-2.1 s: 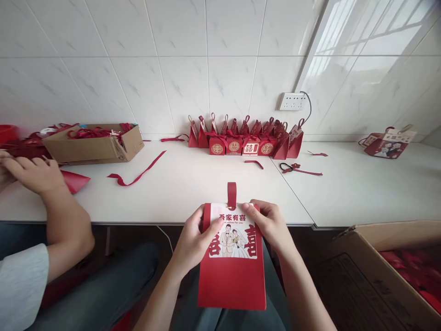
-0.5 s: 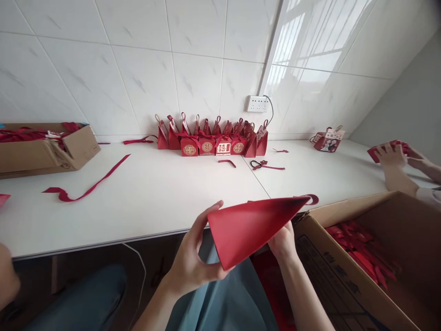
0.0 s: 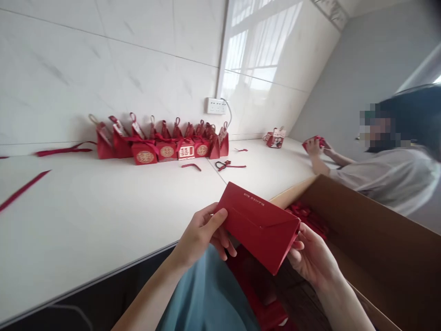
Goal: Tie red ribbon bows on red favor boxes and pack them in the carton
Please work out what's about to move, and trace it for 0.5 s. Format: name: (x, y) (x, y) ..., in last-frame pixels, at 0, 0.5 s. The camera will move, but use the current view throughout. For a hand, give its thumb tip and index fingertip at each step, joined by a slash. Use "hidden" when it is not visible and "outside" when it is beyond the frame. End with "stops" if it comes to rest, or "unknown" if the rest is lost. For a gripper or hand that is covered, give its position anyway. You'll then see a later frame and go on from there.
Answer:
red favor box with wedding couple picture and red loop: (258, 225) (354, 209)
left hand: (231, 207)/(239, 209) (231, 213)/(228, 201)
right hand: (290, 223)/(294, 230) (382, 224)/(398, 223)

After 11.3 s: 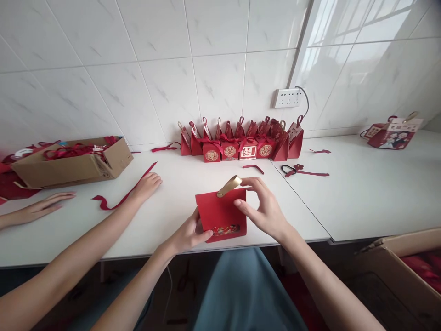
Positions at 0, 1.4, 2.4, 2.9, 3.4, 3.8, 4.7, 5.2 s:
red favor box with clear window and gold loop: (223, 215) (218, 228) (217, 224) (219, 218) (223, 219) (222, 219) stops
left hand: (212, 230)/(214, 208) (217, 197)/(232, 191) (217, 200)/(225, 195) (216, 201)/(226, 191) (218, 197)/(226, 191) stops
right hand: (237, 199)/(238, 187) (227, 196)/(226, 201) stops

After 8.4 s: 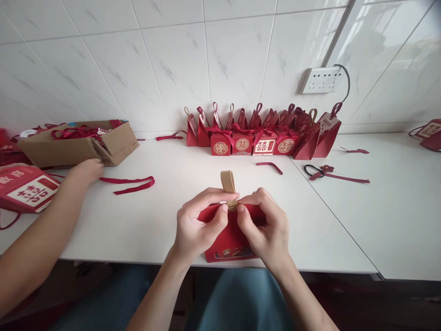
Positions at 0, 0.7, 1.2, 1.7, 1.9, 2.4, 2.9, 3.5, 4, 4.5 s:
red favor box with clear window and gold loop: (232, 234) (229, 241) (237, 232) (275, 259) (256, 262) (264, 257) (284, 274) (332, 298) outside hidden
left hand: (225, 203)/(235, 196) (217, 208)/(205, 174) (215, 252)/(203, 210) outside/(213, 233) (199, 231)/(224, 221) (241, 268)/(245, 230) (254, 323)/(239, 221) (270, 281)/(263, 233) outside/(403, 294) unknown
right hand: (240, 205)/(238, 211) (247, 205)/(236, 207) (265, 219)/(262, 212) (300, 236)/(292, 223) (307, 240)/(306, 270) (300, 228)/(315, 244) (322, 235)/(302, 235) outside unknown

